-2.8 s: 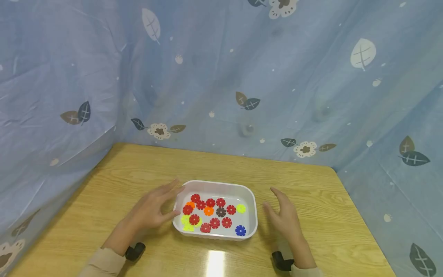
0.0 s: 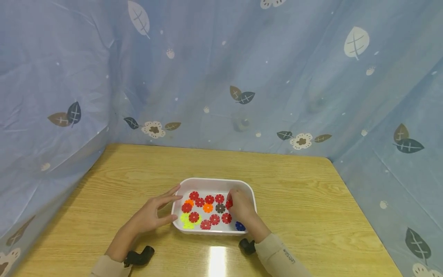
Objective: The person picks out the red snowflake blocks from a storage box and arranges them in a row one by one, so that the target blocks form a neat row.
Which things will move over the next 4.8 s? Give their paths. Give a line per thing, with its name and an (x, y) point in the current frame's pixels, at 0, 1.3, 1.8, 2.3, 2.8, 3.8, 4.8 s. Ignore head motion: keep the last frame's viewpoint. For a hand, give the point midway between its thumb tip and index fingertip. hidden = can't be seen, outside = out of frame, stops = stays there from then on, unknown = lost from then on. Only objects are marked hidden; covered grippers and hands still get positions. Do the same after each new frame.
red snowflake block: (229, 205) (237, 187) (266, 185) (270, 190) (269, 194) hidden (269, 195)
right hand: (230, 207) (239, 188) (268, 185) (272, 190) (273, 195) (261, 186) (222, 207)

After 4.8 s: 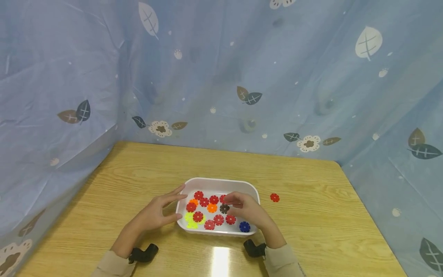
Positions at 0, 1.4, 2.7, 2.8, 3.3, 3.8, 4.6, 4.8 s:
red snowflake block: (230, 219) (231, 219) (224, 211) (225, 207) (249, 193) (273, 190) (284, 195) (284, 196)
right hand: (226, 207) (232, 224) (227, 212) (227, 209) (252, 195) (277, 192) (289, 195) (289, 197)

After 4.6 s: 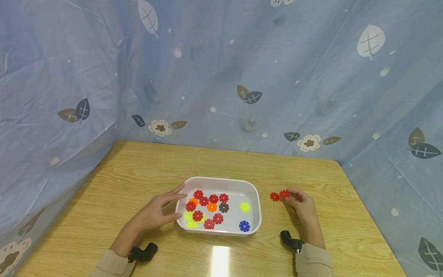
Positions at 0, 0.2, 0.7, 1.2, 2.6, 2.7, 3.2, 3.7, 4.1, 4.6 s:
right hand: (289, 194) (289, 196) (289, 197) (280, 188) (217, 211) (216, 213) (218, 218) (219, 222) (219, 223) (219, 213)

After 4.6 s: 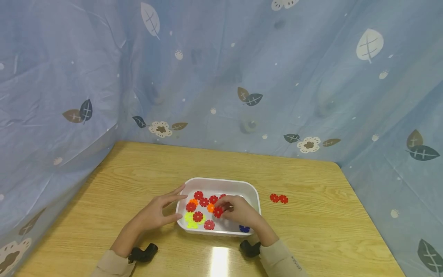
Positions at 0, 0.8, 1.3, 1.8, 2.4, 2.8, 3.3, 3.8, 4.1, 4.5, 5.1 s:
red snowflake block: (218, 212) (261, 189) (286, 189) (295, 196) (293, 199) stops
right hand: (219, 214) (264, 191) (289, 190) (299, 196) (297, 199) (297, 199) (298, 193) (276, 185) (257, 188) (229, 200) (209, 216)

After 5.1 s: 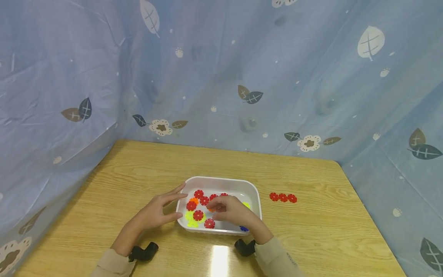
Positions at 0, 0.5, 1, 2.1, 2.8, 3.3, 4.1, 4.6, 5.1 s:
red snowflake block: (210, 224) (210, 224) (210, 223) (211, 222) (212, 215) (233, 203) (281, 187) (301, 192) (303, 197)
right hand: (210, 215) (209, 224) (208, 226) (211, 226) (212, 217) (234, 204) (284, 189) (303, 191) (307, 196)

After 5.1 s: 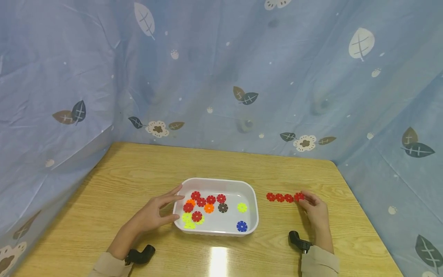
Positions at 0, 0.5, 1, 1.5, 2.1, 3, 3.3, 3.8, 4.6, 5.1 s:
right hand: (303, 196) (302, 198) (303, 198) (296, 190) (269, 184) (226, 191) (221, 194) (219, 196) (221, 201) (219, 207)

